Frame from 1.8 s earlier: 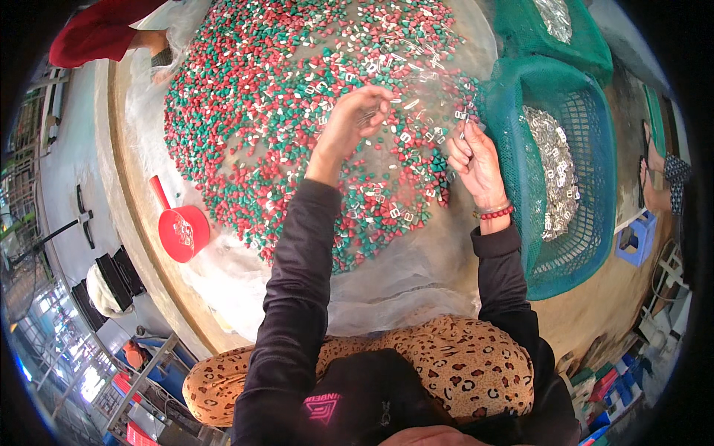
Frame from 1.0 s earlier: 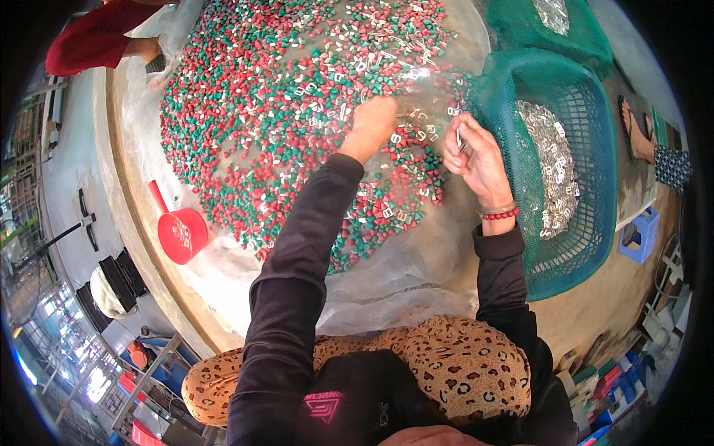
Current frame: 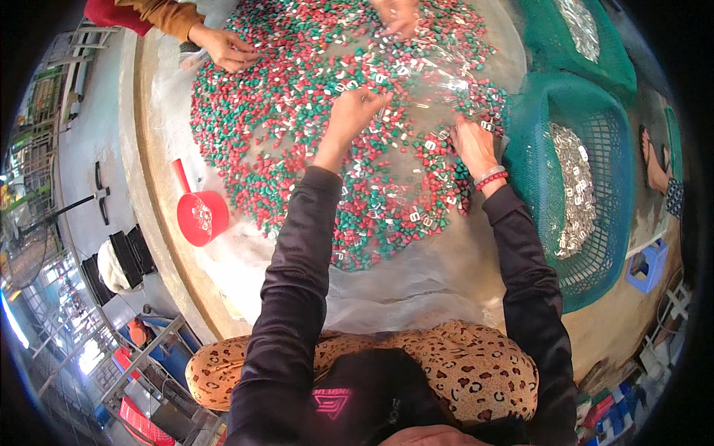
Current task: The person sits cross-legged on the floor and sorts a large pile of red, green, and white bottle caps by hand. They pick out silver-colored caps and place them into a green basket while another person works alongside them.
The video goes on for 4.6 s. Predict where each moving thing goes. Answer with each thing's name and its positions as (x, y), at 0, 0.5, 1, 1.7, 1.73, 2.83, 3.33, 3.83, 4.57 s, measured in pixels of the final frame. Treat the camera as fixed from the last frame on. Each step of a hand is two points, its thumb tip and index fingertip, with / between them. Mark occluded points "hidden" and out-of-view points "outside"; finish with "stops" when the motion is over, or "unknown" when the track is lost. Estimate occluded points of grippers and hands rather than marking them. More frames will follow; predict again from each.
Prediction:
bunch of silver metal pieces: hidden hidden hidden hidden hidden hidden (385, 105) (417, 100) hidden
left hand: (387, 99)/(376, 106) (378, 107)/(373, 115) (417, 108)/(418, 102) (414, 110)/(415, 107) (416, 111)/(417, 109) (429, 95)/(426, 91) (384, 85)/(387, 99) (432, 78)/(442, 88) (432, 116)/(433, 110)
right hand: (458, 130)/(459, 126) (462, 134)/(458, 125) (497, 128)/(488, 131) (445, 134)/(449, 124) (446, 134)/(449, 125) (480, 121)/(480, 112) (474, 108)/(473, 109) (492, 119)/(486, 133) (490, 123)/(485, 139)

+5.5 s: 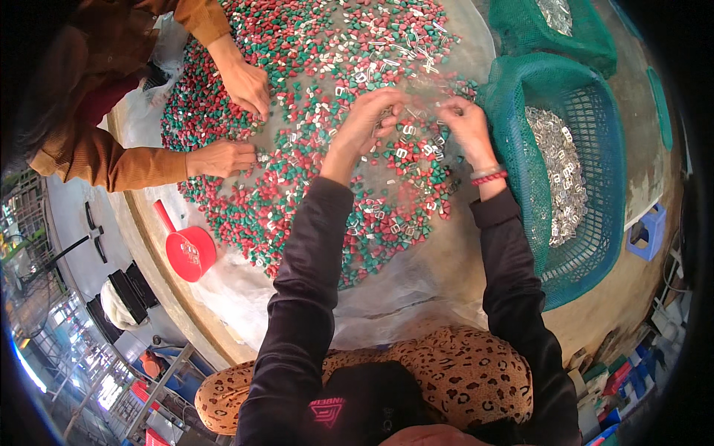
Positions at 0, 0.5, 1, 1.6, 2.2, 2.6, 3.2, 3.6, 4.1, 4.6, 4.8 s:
bunch of silver metal pieces: hidden hidden hidden hidden hidden hidden hidden hidden hidden (461, 139) (462, 155)
bunch of silver metal pieces: hidden hidden (388, 134) hidden hidden hidden (363, 153) hidden hidden hidden hidden
left hand: (394, 96)/(405, 104) (392, 107)/(394, 111) (384, 100)/(406, 114) (434, 65)/(442, 65) (456, 106)/(463, 98) (440, 99)/(439, 88) (358, 122)/(364, 131) (402, 53)/(399, 50) (417, 62)/(410, 45) (421, 101)/(426, 98) (438, 140)/(430, 119)
right hand: (440, 109)/(440, 110) (450, 138)/(449, 163) (461, 119)/(470, 117) (446, 152)/(447, 149) (445, 144)/(446, 147) (466, 128)/(465, 126) (451, 116)/(452, 112) (445, 123)/(442, 114) (445, 112)/(441, 108) (461, 111)/(451, 108) (457, 120)/(447, 116)

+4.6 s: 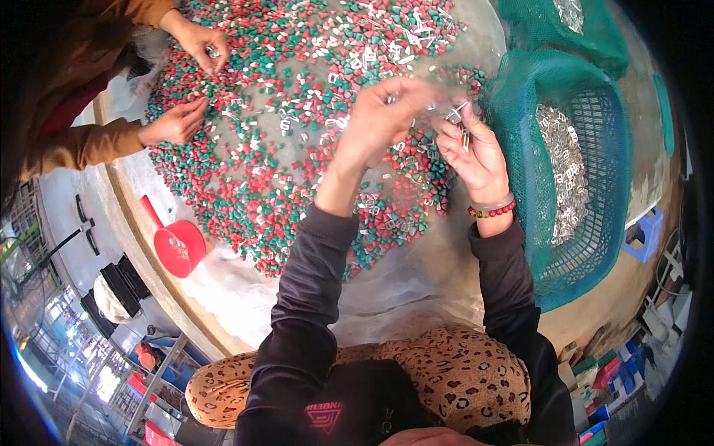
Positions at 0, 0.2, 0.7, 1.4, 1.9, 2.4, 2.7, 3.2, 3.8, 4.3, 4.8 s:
bunch of silver metal pieces: (465, 136) (466, 153) (441, 178) (432, 176) (415, 186) (424, 192) (431, 196) (443, 203) hidden hidden (448, 166)
bunch of silver metal pieces: hidden hidden hidden (358, 177) (329, 172) (340, 180) (342, 179) (345, 177) hidden hidden hidden
silver metal buckle: (454, 114) (448, 123) (424, 142) (403, 144) (376, 164) (384, 183) (385, 181) (388, 178) hidden hidden hidden
left hand: (425, 94)/(430, 90) (442, 138)/(433, 114) (404, 153)/(399, 139) (376, 160)/(366, 156) (365, 172)/(365, 170) (368, 182)/(370, 182) (333, 172)/(331, 182) (377, 182)/(373, 179) (378, 193)/(376, 179) (324, 172)/(323, 171) (408, 50)/(414, 46)
right hand: (467, 105)/(456, 102) (463, 115)/(451, 110) (436, 142)/(423, 144) (426, 146)/(421, 154) (410, 156)/(391, 155) (390, 184)/(382, 180) (395, 183)/(398, 176) (447, 175)/(432, 198) (403, 182)/(397, 186) (390, 178)/(380, 181) (450, 137)/(441, 156)

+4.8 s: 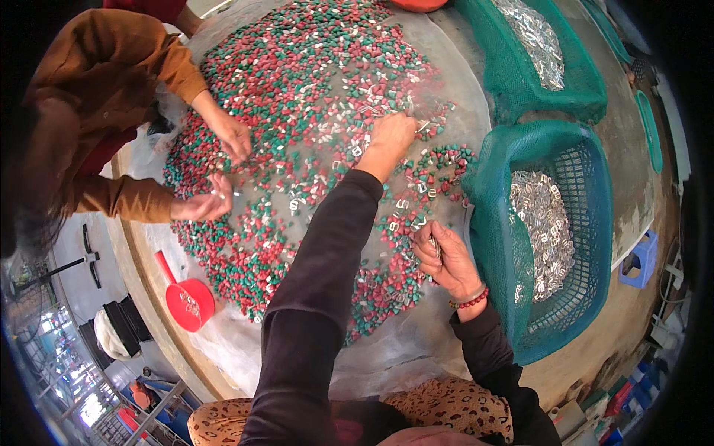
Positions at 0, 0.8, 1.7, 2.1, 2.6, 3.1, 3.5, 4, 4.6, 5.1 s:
bunch of silver metal pieces: (435, 246) hidden (442, 156) (443, 161) (443, 168) (444, 175) (425, 190) (434, 191) hidden hidden
bunch of silver metal pieces: hidden (331, 123) (350, 130) (355, 130) (361, 129) hidden hidden hidden hidden hidden
left hand: (402, 133)/(408, 128) (332, 99)/(340, 107) (366, 102)/(363, 114) (407, 122)/(400, 124) (376, 107)/(377, 116) (412, 140)/(406, 132) (408, 141)/(397, 133) (448, 192)/(461, 171) (360, 169)/(359, 163) (401, 157)/(402, 144)
right hand: (438, 220)/(429, 238) (420, 108)/(416, 105) (451, 138)/(439, 138) (427, 122)/(430, 122) (430, 133)/(427, 139) (447, 157)/(440, 173) (441, 160)/(414, 157) (449, 163)/(434, 155) (567, 58)/(551, 37) (431, 124)/(425, 113)

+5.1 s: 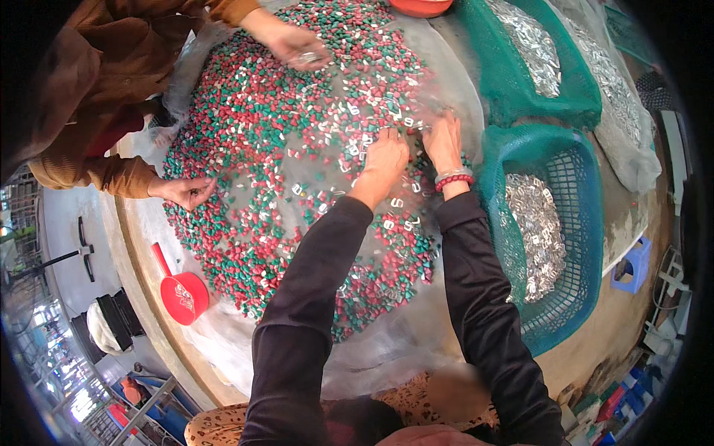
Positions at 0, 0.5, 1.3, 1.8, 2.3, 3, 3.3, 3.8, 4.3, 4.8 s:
small bunch of silver metal strips: hidden hidden hidden hidden hidden hidden hidden (303, 210) (300, 194) (297, 178)
left hand: (397, 158)/(399, 145) (386, 155)/(381, 148) (328, 192)/(329, 188) (334, 188)/(335, 182) (318, 186)/(313, 179) (319, 188)/(313, 180) (324, 182)/(319, 176) (310, 189)/(314, 191) (358, 165)/(357, 163) (293, 159)/(305, 164)
right hand: (427, 127)/(421, 116) (420, 136)/(424, 128) (379, 241)/(359, 222) (393, 233)/(382, 219) (396, 212)/(387, 202) (390, 207)/(391, 201) (387, 211)/(383, 203) (363, 201)/(360, 195) (411, 199)/(409, 205) (352, 184)/(362, 179)

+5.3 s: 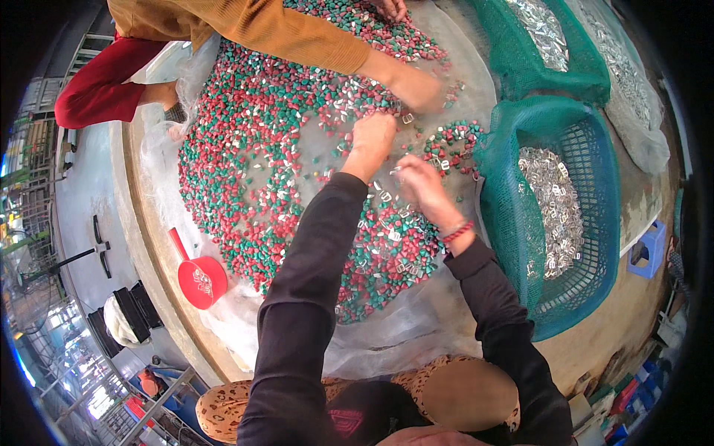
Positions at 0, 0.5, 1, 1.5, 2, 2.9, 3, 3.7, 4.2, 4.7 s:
small bunch of silver metal strips: hidden hidden hidden (347, 149) (331, 146) (303, 141) (300, 141) (366, 181) (413, 212) (444, 197)
thin silver metal strips: (396, 171) hidden hidden hidden hidden hidden hidden (451, 190) (418, 211) (444, 197)
left hand: (390, 133)/(382, 128) (371, 125)/(381, 123) (382, 117)/(380, 112) (348, 136)/(356, 138) (371, 106)/(372, 105) (329, 114)/(325, 113) (291, 127)/(303, 121) (346, 158)/(347, 157) (368, 176)/(371, 180) (370, 93)/(370, 87)
right hand: (400, 176)/(398, 174) (445, 137)/(437, 138) (437, 129)/(437, 118) (407, 157)/(404, 143) (417, 160)/(412, 153) (409, 152)/(411, 148) (407, 159)/(411, 155) (456, 176)/(451, 186) (419, 190)/(394, 192) (446, 167)/(445, 193)

